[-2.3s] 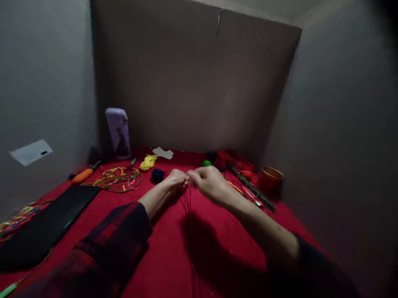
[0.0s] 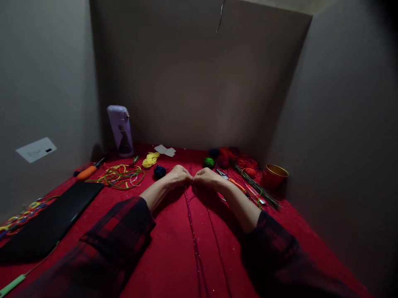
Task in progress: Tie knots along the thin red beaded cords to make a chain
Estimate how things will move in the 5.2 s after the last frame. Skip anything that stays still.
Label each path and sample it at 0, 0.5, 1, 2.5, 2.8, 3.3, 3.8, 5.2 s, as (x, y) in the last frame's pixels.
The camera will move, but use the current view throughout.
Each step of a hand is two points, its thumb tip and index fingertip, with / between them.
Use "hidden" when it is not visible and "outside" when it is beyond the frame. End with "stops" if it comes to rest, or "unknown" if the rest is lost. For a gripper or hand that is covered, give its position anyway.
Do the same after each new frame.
thin red beaded cords: (192, 225) (193, 224) (194, 223) (210, 224) (206, 223) (198, 207) (189, 212) (195, 219)

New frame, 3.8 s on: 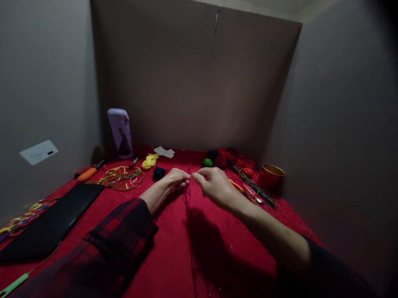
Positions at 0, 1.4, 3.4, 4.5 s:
thin red beaded cords: (188, 212) (194, 218) (200, 219) (194, 211)
right hand: (191, 182)/(193, 193) (256, 209)/(270, 213) (191, 179)/(195, 183) (190, 179)/(192, 190)

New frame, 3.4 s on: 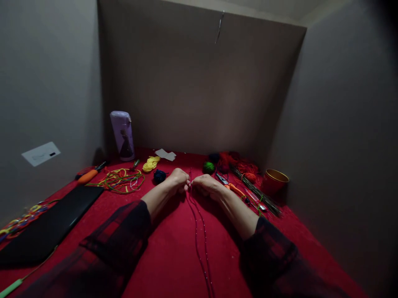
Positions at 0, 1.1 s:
thin red beaded cords: (200, 225) (193, 217)
right hand: (192, 183)/(196, 187) (191, 183)/(192, 195)

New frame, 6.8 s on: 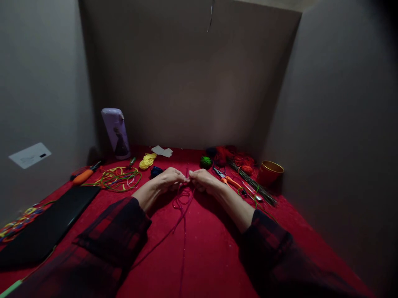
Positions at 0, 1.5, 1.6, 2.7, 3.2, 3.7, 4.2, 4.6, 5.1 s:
thin red beaded cords: (184, 217) (188, 222) (189, 222) (196, 220) (197, 227) (199, 227) (200, 228) (198, 228) (192, 213)
left hand: (186, 181)/(184, 183) (189, 175)/(190, 181) (189, 176)/(189, 181) (189, 180)/(190, 181) (191, 176)/(190, 179) (190, 178)/(188, 181) (189, 179)/(187, 184) (185, 181)/(186, 182) (215, 269)/(218, 279)
right hand: (188, 171)/(190, 180) (189, 180)/(193, 182) (189, 181)/(193, 181) (190, 180)/(192, 190) (189, 185)/(192, 189) (217, 176)/(222, 182) (189, 175)/(194, 183) (189, 178)/(193, 182) (189, 179)/(196, 182)

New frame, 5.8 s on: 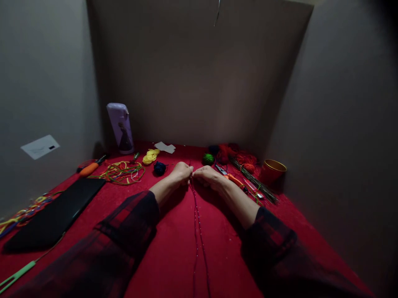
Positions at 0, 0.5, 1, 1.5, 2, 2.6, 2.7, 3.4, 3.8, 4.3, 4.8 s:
thin red beaded cords: (197, 222) (195, 223) (194, 219) (193, 221) (195, 223) (187, 194) (202, 220) (202, 218) (202, 219) stops
left hand: (193, 168)/(194, 176) (193, 174)/(189, 177) (194, 171)/(192, 176) (193, 172)/(192, 177) (189, 176)/(188, 180) (211, 229)/(208, 234) (199, 184)/(199, 188) (182, 163)/(184, 163) (189, 163)/(191, 163) (189, 163)/(198, 159) (193, 165)/(192, 168)
right hand: (193, 175)/(200, 177) (194, 177)/(199, 178) (192, 279)/(191, 288) (192, 165)/(193, 177) (190, 175)/(196, 179) (191, 176)/(196, 179) (191, 176)/(197, 179) (190, 175)/(194, 181) (194, 165)/(193, 168) (195, 169)/(195, 173) (195, 168)/(195, 170)

